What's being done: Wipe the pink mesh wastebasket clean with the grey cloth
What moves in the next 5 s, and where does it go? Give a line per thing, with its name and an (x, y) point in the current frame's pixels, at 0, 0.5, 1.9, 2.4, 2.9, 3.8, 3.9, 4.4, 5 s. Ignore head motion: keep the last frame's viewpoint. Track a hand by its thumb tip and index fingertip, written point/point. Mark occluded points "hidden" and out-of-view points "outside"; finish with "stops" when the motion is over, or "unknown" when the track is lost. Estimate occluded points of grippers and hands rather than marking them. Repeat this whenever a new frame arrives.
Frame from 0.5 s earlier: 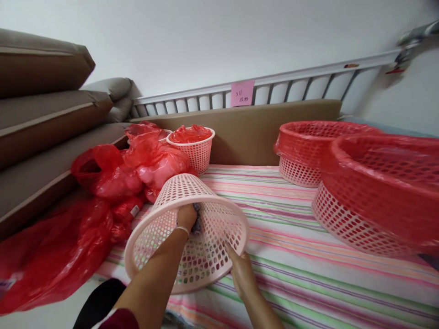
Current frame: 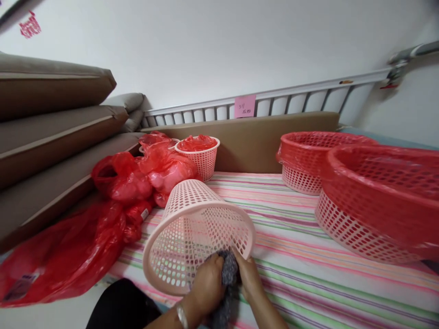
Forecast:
grey cloth: (227, 281) (211, 238) (208, 225) (219, 245) (222, 280) (215, 241) (220, 262) (210, 240) (217, 245)
left hand: (220, 274)/(226, 266) (205, 226)/(206, 226) (208, 215)/(205, 212) (216, 229)/(215, 226) (213, 268)/(218, 266) (208, 227)/(210, 226) (214, 245)/(216, 242) (203, 226)/(205, 226) (214, 230)/(215, 228)

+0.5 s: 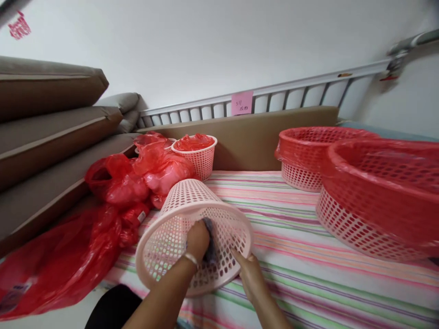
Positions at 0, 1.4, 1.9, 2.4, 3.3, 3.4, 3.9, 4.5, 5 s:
grey cloth: (209, 240) (207, 226) (217, 247) (221, 284) (213, 243) (219, 265) (209, 242) (216, 248) (219, 286)
left hand: (203, 228)/(204, 228) (206, 216)/(203, 213) (214, 230)/(213, 228) (212, 272)/(217, 269) (207, 229)/(208, 228) (212, 247)/(215, 244) (201, 228)/(203, 228) (213, 231)/(214, 229) (214, 268)/(219, 265)

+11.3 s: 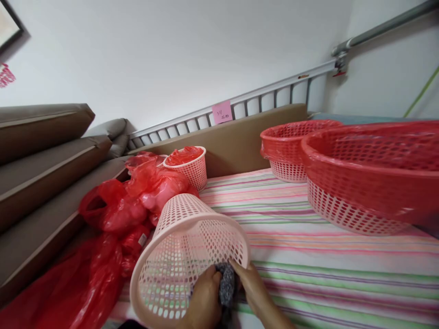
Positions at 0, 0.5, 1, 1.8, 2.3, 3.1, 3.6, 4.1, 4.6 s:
pink mesh wastebasket: (189, 260) (190, 255) (192, 254) (195, 256) (193, 251) (193, 256) (191, 252) (195, 256) (201, 254)
grey cloth: (226, 287) (205, 244) (209, 244) (217, 265) (203, 237) (223, 281) (202, 234) (215, 255) (224, 271)
left hand: (221, 289)/(229, 284) (197, 239)/(201, 236) (202, 236)/(204, 231) (209, 255)/(212, 251) (201, 227)/(198, 224) (213, 272)/(217, 265) (201, 225)/(198, 220) (207, 250)/(211, 245) (217, 264)/(221, 260)
right hand: (230, 256)/(229, 251) (232, 255)/(231, 253) (232, 253)/(230, 251) (230, 257)/(229, 252) (230, 257)/(229, 253) (230, 261)/(229, 253) (231, 258)/(229, 252) (232, 254)/(231, 249) (237, 250)/(238, 247)

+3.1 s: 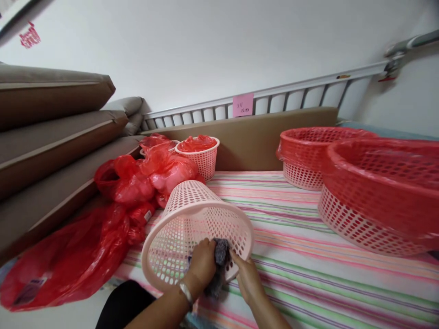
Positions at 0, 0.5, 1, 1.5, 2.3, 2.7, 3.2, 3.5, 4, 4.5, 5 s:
grey cloth: (219, 263) (204, 220) (214, 240) (223, 255) (213, 238) (231, 286) (206, 219) (207, 218) (224, 270) (214, 250) (207, 236)
left hand: (212, 254)/(216, 249) (204, 212)/(201, 207) (208, 235)/(211, 231) (217, 248)/(221, 246) (211, 232)/(212, 229) (224, 287)/(230, 282) (205, 214)/(205, 209) (209, 213)/(206, 208) (220, 273)/(227, 265) unknown
right hand: (231, 248)/(230, 241) (231, 245)/(229, 240) (234, 242)/(232, 238) (239, 240)/(239, 238) (239, 239)/(237, 236) (238, 242)/(237, 238) (233, 242)/(231, 239) (239, 233)/(236, 231) (238, 238)/(237, 233) (232, 244)/(229, 240) (231, 243)/(230, 238)

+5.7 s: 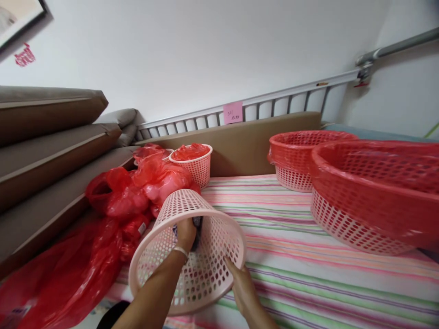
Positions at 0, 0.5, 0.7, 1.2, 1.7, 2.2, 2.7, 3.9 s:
pink mesh wastebasket: (187, 249) (189, 248) (190, 249) (192, 249) (199, 246) (192, 248) stops
grey cloth: (197, 230) (202, 239) (204, 243) (213, 269) (215, 270) (204, 240) hidden (209, 254)
left hand: (191, 224)/(196, 214) (200, 232)/(202, 229) (202, 239)/(205, 236) (210, 265)/(213, 258) (214, 272)/(217, 267) (201, 246)/(207, 237) unknown
right hand: (225, 255)/(223, 251) (225, 254)/(224, 249) (225, 256)/(225, 248) (224, 257)/(225, 247) (230, 248)/(232, 241) (227, 254)/(228, 249) stops

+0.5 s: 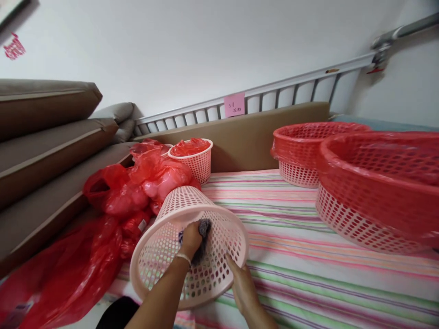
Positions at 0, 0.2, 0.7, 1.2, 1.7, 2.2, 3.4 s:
pink mesh wastebasket: (189, 246) (190, 246) (192, 247) (199, 244) (192, 246) stops
grey cloth: (203, 236) (205, 240) (214, 267) (215, 268) (204, 238) hidden (209, 252)
left hand: (201, 228)/(203, 226) (202, 236)/(206, 232) (210, 263)/(214, 255) (214, 270)/(218, 264) (201, 244)/(207, 235) unknown
right hand: (226, 252)/(225, 246) (226, 254)/(226, 245) (224, 256)/(226, 244) (231, 246)/(234, 239) (228, 253)/(229, 247) stops

